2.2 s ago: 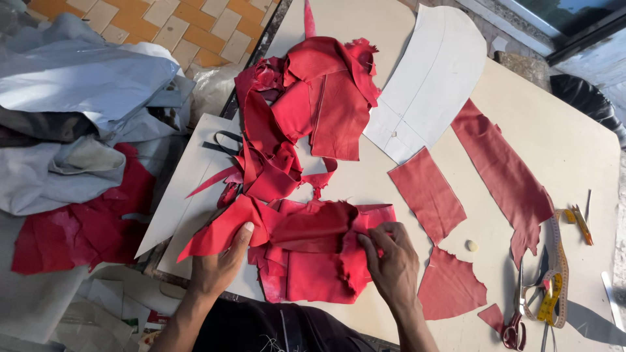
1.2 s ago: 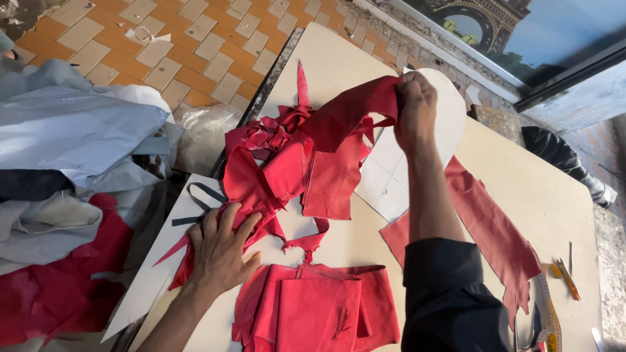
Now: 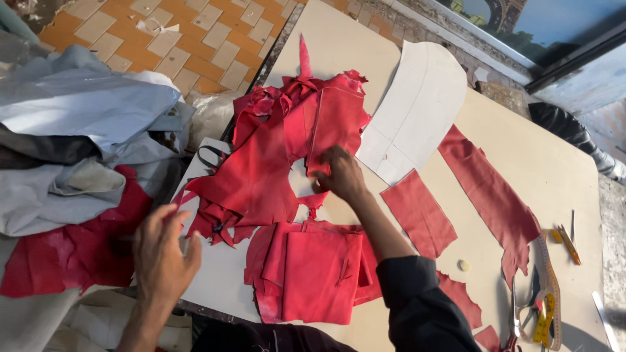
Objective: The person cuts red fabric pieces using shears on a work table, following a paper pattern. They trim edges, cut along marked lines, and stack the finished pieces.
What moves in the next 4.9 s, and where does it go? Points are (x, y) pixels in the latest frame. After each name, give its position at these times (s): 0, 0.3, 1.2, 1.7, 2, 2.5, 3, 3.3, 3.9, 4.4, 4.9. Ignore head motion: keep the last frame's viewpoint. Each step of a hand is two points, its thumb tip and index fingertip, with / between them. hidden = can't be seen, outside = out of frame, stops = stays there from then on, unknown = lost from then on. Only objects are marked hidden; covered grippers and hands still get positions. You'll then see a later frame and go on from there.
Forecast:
oblong red leather panel: (337, 127) (336, 127) (336, 136) (338, 123) (356, 145) (349, 266) (332, 253) (329, 259) (329, 259) (329, 259) hidden
small fan-shaped red leather piece: hidden hidden hidden hidden (313, 126) (313, 126) (313, 126) (313, 126) (313, 126) (311, 193) (332, 266)
small pale-backed red leather scrap: hidden hidden hidden hidden (335, 145) (335, 145) (335, 145) (335, 145) (353, 146) (357, 154) (357, 154)
left hand: (197, 234)/(185, 211) (250, 251)/(246, 237) (303, 242)/(301, 232) (298, 271)/(298, 261) (299, 258)/(298, 251) (325, 274)/(334, 251) (297, 268)/(292, 245) (332, 300)/(340, 264) (328, 313)/(341, 273) (303, 245)/(303, 210) (306, 261)/(309, 240)
right hand: (315, 171)/(322, 160) (316, 168)/(318, 165) (351, 138)/(357, 135) (312, 126)/(324, 126) (374, 125)/(373, 120) (358, 237)/(354, 237) (361, 254)/(366, 237) (338, 180)/(348, 171) (343, 144)/(355, 137) (324, 212)/(327, 210) (352, 234)/(361, 225)

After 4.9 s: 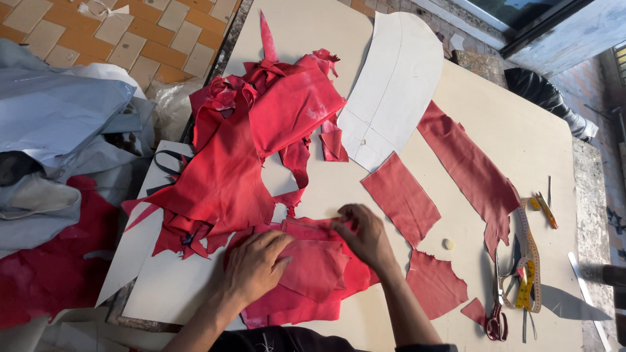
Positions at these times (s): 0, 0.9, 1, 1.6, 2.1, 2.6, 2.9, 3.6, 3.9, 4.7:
small squarish red leather piece: hidden hidden hidden hidden hidden hidden (295, 148) (296, 153) (333, 150) (376, 341)
wide folded red leather panel with pale scuff: (295, 108) (286, 90) (290, 81) (360, 159) (298, 261) stops
long ragged red leather strip: (294, 166) (294, 166) (294, 166) (294, 166) (294, 166) (321, 66) (418, 95) (361, 175) stops
left hand: (287, 260)/(288, 238) (242, 230)/(232, 198) (243, 230)/(232, 197) (242, 227)/(233, 195) (242, 227)/(234, 196) (244, 227)/(233, 197) (243, 227)/(234, 197) (239, 229)/(234, 199) (240, 226)/(233, 197) (369, 330)/(365, 316)
right hand: (333, 226)/(341, 216) (317, 101)/(307, 86) (336, 77)/(327, 67) (431, 171)/(412, 152) (295, 136)/(298, 125) (350, 49)/(348, 40) (442, 64)/(427, 75) (298, 168)/(296, 155) (376, 126)/(366, 130) (394, 313)/(388, 308)

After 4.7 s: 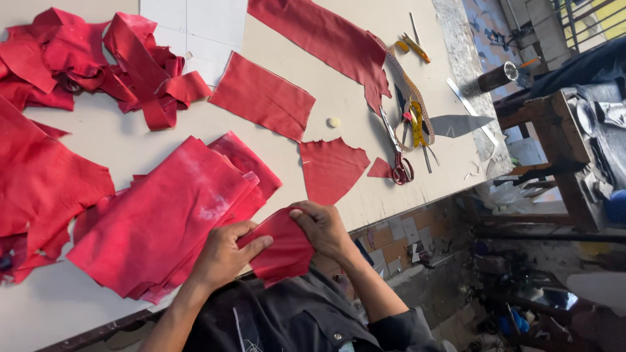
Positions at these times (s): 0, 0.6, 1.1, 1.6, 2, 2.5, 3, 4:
small squarish red leather piece: (280, 244) (333, 182) (330, 173) (308, 180) (316, 170) (325, 172) (322, 171) (331, 167)
left hand: (272, 239)/(267, 229) (317, 204)/(323, 186) (328, 189)/(317, 156) (295, 208)/(295, 200) (293, 220)/(296, 212) (295, 196)/(295, 187) (301, 191)/(296, 174) (342, 188)/(341, 159)
right hand: (293, 211)/(288, 209) (354, 189)/(345, 183) (330, 189)/(336, 155) (326, 196)/(312, 182) (327, 191)/(314, 174) (369, 158)/(364, 150) (349, 187)/(346, 174) (391, 174)/(392, 169)

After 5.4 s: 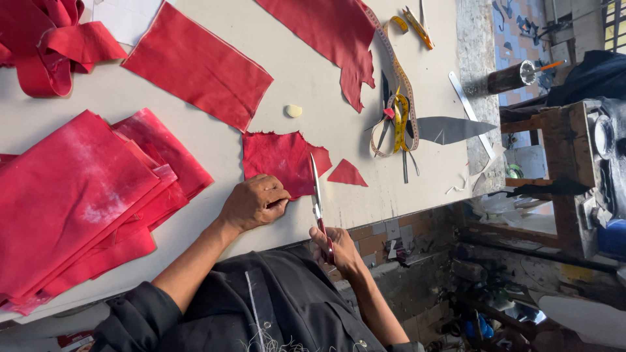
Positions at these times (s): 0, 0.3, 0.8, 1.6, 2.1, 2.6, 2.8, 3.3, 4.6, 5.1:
red-handled shears: (319, 210) (317, 205) (334, 216) (313, 230) (297, 228) (288, 225) (320, 196) (370, 164) (388, 153) (388, 153)
long red leather piece with ragged end: (331, 29) (331, 29) (331, 29) (331, 29) (331, 29) (331, 29) (331, 29) (331, 29) (331, 29) outside
rectangular red leather panel: (199, 66) (199, 66) (199, 66) (199, 66) (199, 66) (199, 66) (199, 66) (199, 66) (199, 66) (182, 55)
jagged trapezoid red leather piece: (317, 159) (317, 159) (283, 175) (264, 187) (265, 185) (268, 183) (272, 180) (274, 176) hidden hidden
small squarish red leather piece: (277, 162) (277, 162) (282, 171) (268, 178) (269, 176) (270, 176) (270, 175) (269, 173) (32, 197) (32, 197)
thin triangular red offcut: hidden hidden hidden hidden hidden (236, 213) (255, 224) stops
left hand: (285, 201)/(286, 198) (285, 202)/(287, 199) (277, 211)/(276, 209) (263, 217)/(264, 214) (261, 217)/(261, 216) (265, 225)/(265, 224) (254, 195)/(240, 184) (260, 172)/(248, 163) (183, 168)/(144, 134) (313, 102)/(289, 57)
right hand: (312, 226)/(314, 243) (310, 214)/(313, 233) (337, 231)/(336, 247) (335, 232)/(346, 242) (311, 235)/(331, 236) (298, 244)/(313, 236) (323, 220)/(336, 220) (365, 186)/(373, 178) (334, 52)/(358, 54) (372, 12)/(380, 9)

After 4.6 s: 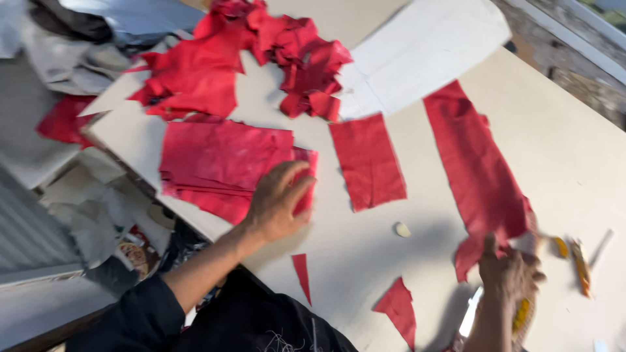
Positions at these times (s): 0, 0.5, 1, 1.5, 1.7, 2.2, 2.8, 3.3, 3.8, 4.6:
long red leather piece with ragged end: (477, 171) (489, 167) (625, 276) (478, 264) (424, 268) (418, 276) (432, 262) stops
rectangular red leather panel: (368, 161) (370, 151) (392, 133) (392, 133) (392, 133) (392, 133) (392, 133) (392, 133) (391, 128) (398, 278)
left hand: (307, 207)/(310, 173) (431, 248)/(439, 203) (497, 184)/(523, 158) (352, 188)/(364, 190) (300, 241)/(307, 241) (338, 236)/(330, 215) (354, 239)/(363, 235) (348, 259)/(360, 220) (353, 257)/(365, 216) (328, 231)/(346, 222)
right hand: (483, 229)/(505, 248) (544, 228)/(556, 231) outside outside (531, 339)/(556, 336) (418, 341)/(447, 344) (406, 343)/(416, 337) outside (402, 153)/(411, 163) (379, 292)/(393, 275)

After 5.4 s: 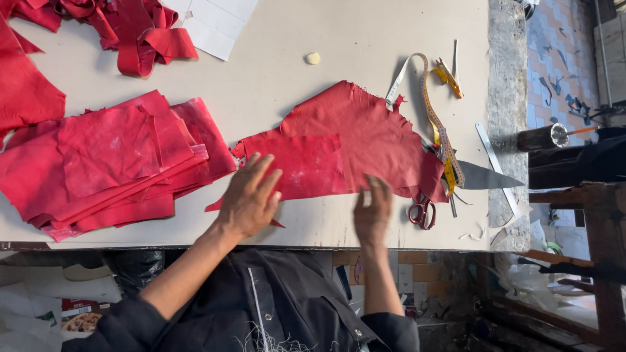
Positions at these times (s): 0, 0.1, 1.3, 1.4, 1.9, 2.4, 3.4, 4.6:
red-handled shears: (423, 211) (423, 211) (357, 250) (358, 238) (354, 224) (351, 206) (380, 146) (342, 142)
left hand: (277, 193)/(278, 171) (297, 200)/(300, 168) (316, 197)/(321, 167) (316, 198)/(320, 168) (316, 198)/(321, 168) (314, 199)/(320, 167) (335, 217)/(337, 185) (333, 216)/(336, 189)
right hand: (359, 186)/(366, 171) (397, 191)/(405, 182) (385, 263)/(360, 285) (377, 251)/(360, 273) (348, 240)/(353, 262) (343, 215)/(346, 240) (394, 165)/(398, 164) (357, 164)/(373, 146)

